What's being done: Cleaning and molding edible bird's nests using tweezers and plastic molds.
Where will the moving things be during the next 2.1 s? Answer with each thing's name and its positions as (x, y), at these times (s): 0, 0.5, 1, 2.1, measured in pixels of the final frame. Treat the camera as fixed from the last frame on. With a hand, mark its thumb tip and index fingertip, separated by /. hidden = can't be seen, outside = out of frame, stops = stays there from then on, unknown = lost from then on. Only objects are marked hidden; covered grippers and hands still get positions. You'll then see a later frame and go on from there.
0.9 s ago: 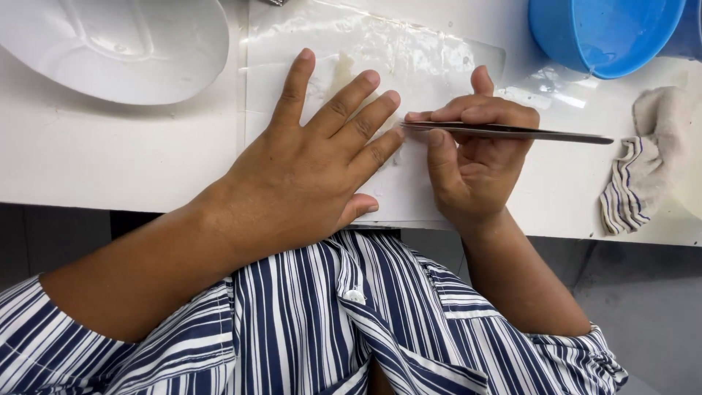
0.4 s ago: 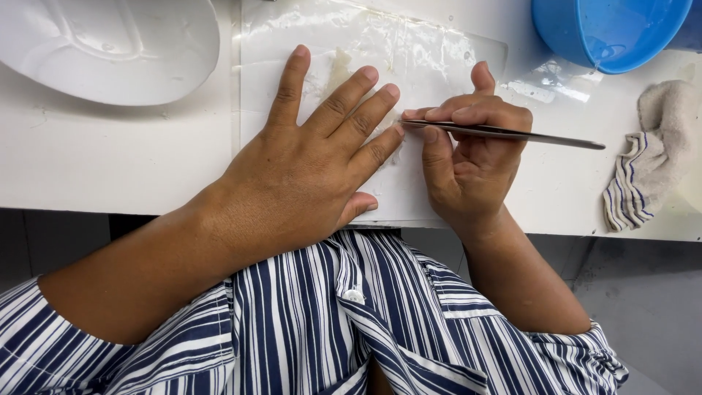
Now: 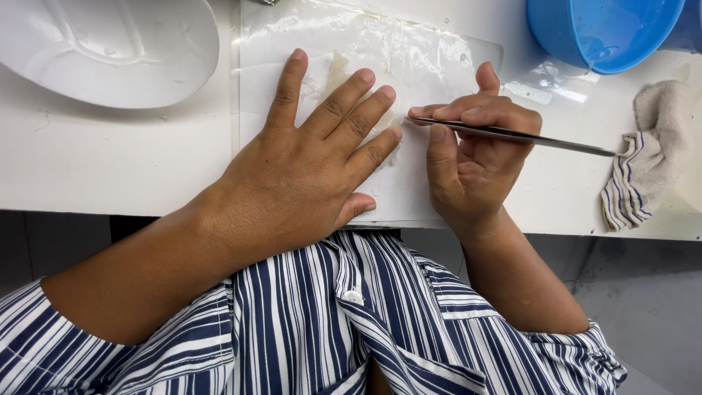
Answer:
metal tweezers: (510, 135) (496, 127) (681, 56) (504, 138)
left hand: (374, 206)/(397, 128) (374, 205)/(396, 129) (373, 190)/(396, 121) (372, 205)/(394, 140)
right hand: (432, 124)/(469, 118) (430, 122)/(463, 112) (699, 70)/(678, 56) (433, 131)/(469, 127)

